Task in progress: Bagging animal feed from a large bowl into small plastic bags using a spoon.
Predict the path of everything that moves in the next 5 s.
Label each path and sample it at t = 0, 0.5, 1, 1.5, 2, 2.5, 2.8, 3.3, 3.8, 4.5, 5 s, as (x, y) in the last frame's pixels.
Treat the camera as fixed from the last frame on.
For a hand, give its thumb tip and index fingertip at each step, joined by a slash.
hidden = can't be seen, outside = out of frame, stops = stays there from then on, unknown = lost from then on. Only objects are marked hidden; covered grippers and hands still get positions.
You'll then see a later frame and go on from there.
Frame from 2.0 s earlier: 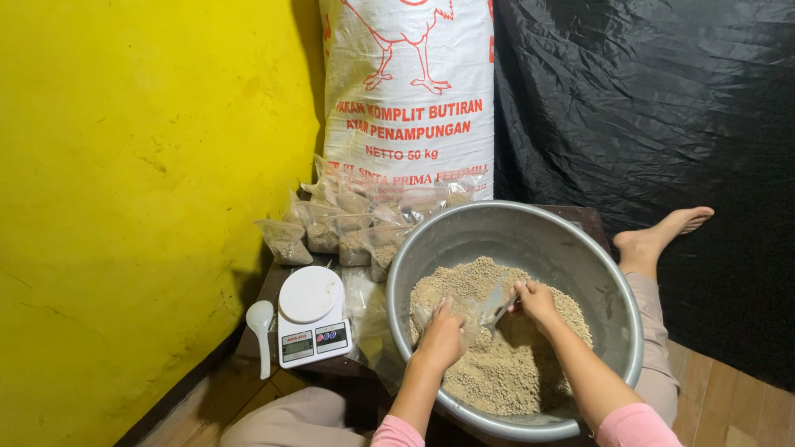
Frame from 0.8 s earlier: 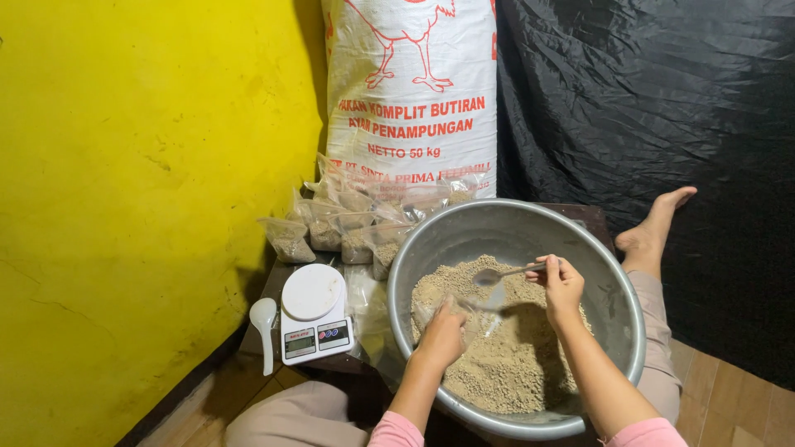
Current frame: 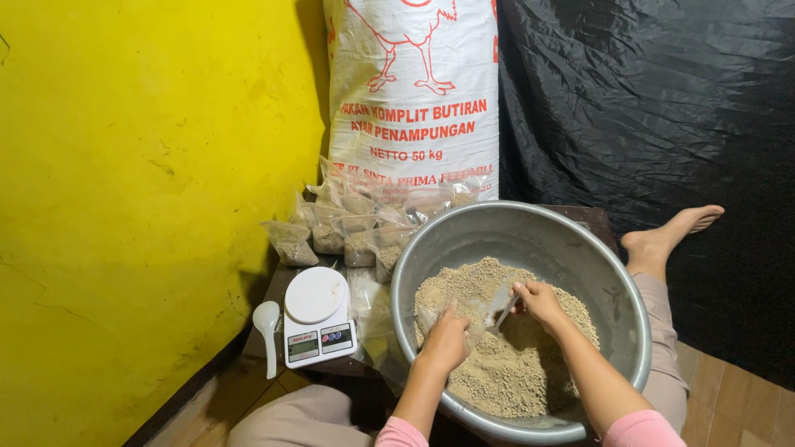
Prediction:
metal spoon: (502, 318) (523, 289) (493, 288) (500, 295) (512, 305) (501, 321) (522, 292) (488, 295) (509, 304) (499, 325) (525, 291)
left hand: (472, 337)/(468, 344) (479, 332)/(469, 334) (478, 331)/(467, 342) (476, 340)/(470, 343) (459, 342)/(467, 346) (464, 343)/(467, 347) (475, 336)/(473, 336) (470, 340)/(472, 336) (466, 342)/(469, 325) (469, 344)/(469, 345) (476, 330)/(468, 344)
right hand: (517, 286)/(513, 298) (556, 264)/(545, 272) (526, 267)/(516, 272) (527, 267)/(516, 275) (527, 275)/(520, 288) (526, 281)/(520, 294) (555, 266)/(545, 275) (519, 272)/(508, 277) (531, 271)/(523, 286) (513, 290)/(509, 305) (558, 263)/(545, 274)

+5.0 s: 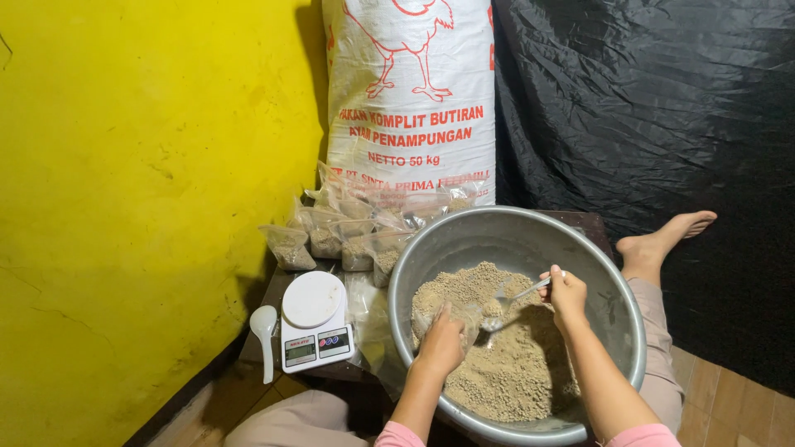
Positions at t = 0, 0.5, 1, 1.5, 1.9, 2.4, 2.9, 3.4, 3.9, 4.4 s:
metal spoon: (522, 294) (497, 285) (504, 298) (498, 326) (509, 309) (492, 299) (510, 299) (498, 324) (497, 326) (507, 292)
left hand: (474, 333)/(465, 346) (460, 345)/(467, 339) (460, 346)/(467, 340) (454, 346)/(464, 343) (455, 348)/(465, 337) (468, 341)/(469, 334) (464, 345)/(465, 345) (462, 345)/(466, 346) (457, 351)/(466, 345) (473, 338)/(464, 350)
right hand: (554, 267)/(541, 278) (534, 267)/(519, 270) (522, 277)/(512, 282) (514, 291)/(509, 308) (531, 277)/(522, 290) (520, 274)/(508, 281) (535, 272)/(525, 283) (507, 291)/(505, 305) (516, 292)/(510, 306) (546, 269)/(533, 277)

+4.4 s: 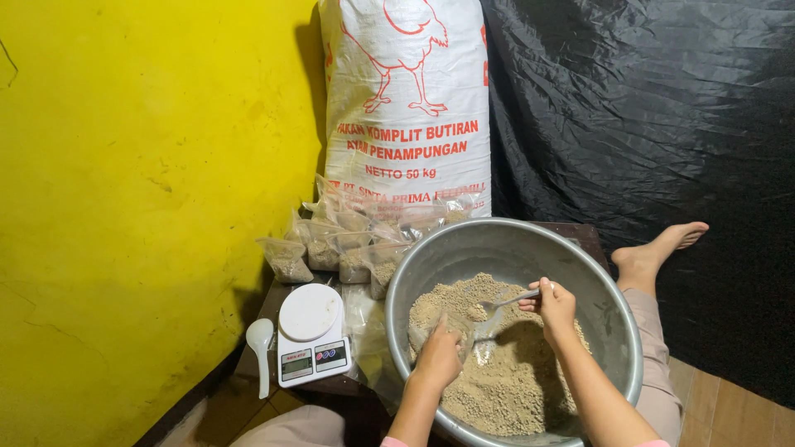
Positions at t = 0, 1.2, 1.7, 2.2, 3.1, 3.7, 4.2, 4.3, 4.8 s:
metal spoon: (504, 303) (492, 342) (497, 333) (493, 311) (512, 291) (503, 319) (494, 338) (495, 337) (519, 299)
small clear plastic bag: (443, 334) (445, 335) (446, 334) (445, 335) (429, 313) (456, 322) stops
left hand: (471, 349)/(462, 361) (463, 353)/(460, 361) (466, 356)/(465, 360) (467, 351)/(466, 353) (433, 333)/(429, 348) (469, 333)/(463, 349) (469, 337)/(465, 349) (467, 334)/(468, 346) (466, 337)/(473, 344)
right hand: (542, 280)/(530, 288) (503, 307)/(502, 325) (522, 293)/(515, 305) (523, 283)/(512, 293) (547, 274)/(533, 281) (517, 292)/(510, 304) (512, 302)/(505, 314) (514, 298)/(508, 312) (556, 275)/(544, 284)

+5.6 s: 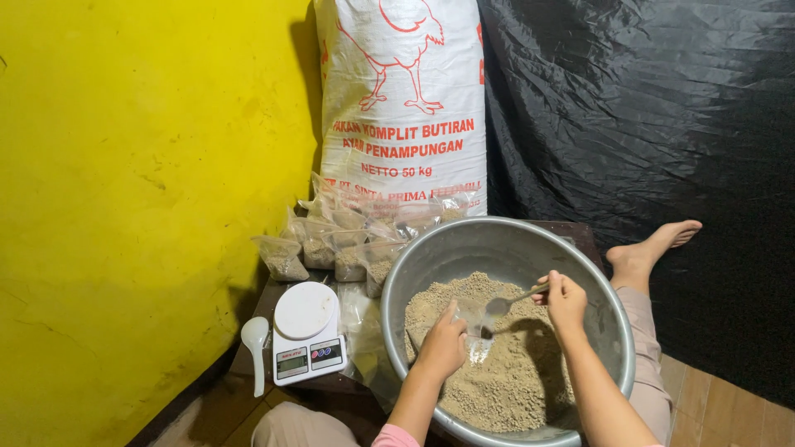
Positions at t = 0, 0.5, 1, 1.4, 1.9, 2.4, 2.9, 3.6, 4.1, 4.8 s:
metal spoon: (518, 298) (500, 336) (497, 327) (524, 296) (497, 297) (524, 288) (498, 334) (500, 329) (514, 298) (515, 280)
right hand: (552, 273)/(539, 283) (508, 298)/(508, 316) (521, 288)/(512, 302) (570, 275)/(554, 281) (538, 272)/(522, 282) (571, 270)/(550, 278) (506, 299)/(506, 316) (515, 292)/(509, 304) (553, 275)/(540, 284) (560, 268)/(544, 271)

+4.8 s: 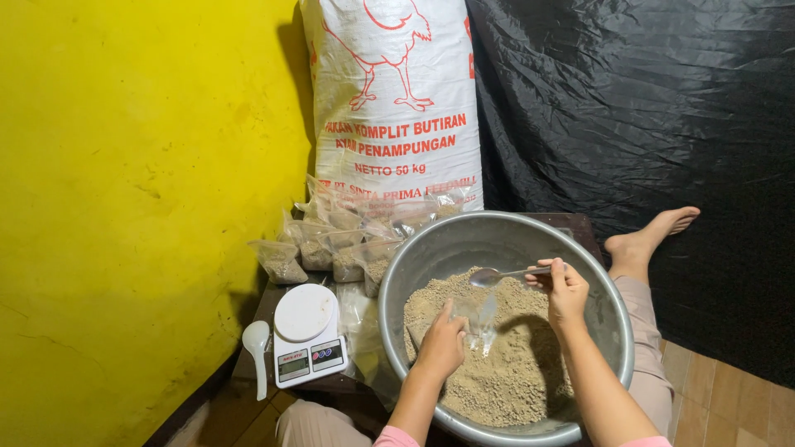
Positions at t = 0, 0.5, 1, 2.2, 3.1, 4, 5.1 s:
metal spoon: (511, 274) (502, 311) (486, 335) (493, 292) (502, 326) (507, 319) (510, 291)
left hand: (463, 336)/(464, 345) (462, 333)/(462, 343) (464, 334)/(466, 344) (465, 335)/(467, 342) (463, 334)/(465, 343) (462, 333)/(463, 345) (462, 330)/(462, 329)
right hand: (555, 260)/(540, 264) (513, 280)/(507, 292) (495, 299)/(497, 315) (527, 270)/(514, 276) (505, 292)/(507, 308) (531, 274)/(524, 289) (545, 265)/(533, 274)

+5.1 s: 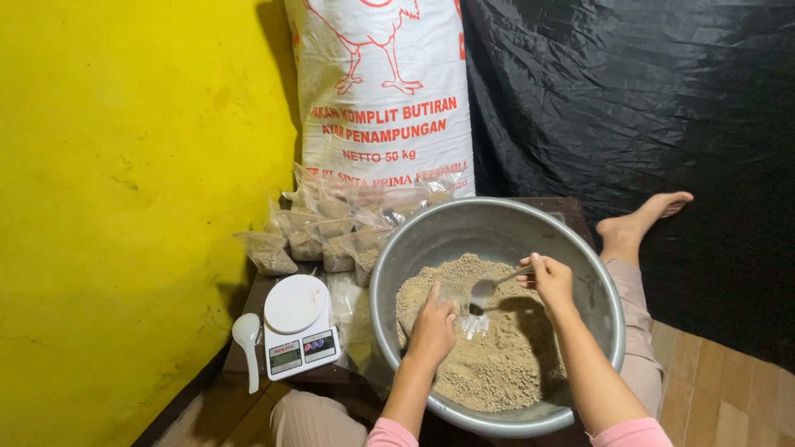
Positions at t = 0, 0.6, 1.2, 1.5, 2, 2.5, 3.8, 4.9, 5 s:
metal spoon: (502, 279) (482, 325) (496, 303) (509, 273) (481, 281) (503, 297) (505, 265) (504, 287) (499, 297)
right hand: (536, 252)/(525, 262) (491, 290)/(489, 305) (526, 262)/(517, 274) (556, 251)/(537, 258) (517, 259)/(502, 265) (516, 263)/(510, 281) (551, 249)/(535, 257) (512, 263)/(508, 279) (503, 270)/(501, 286)

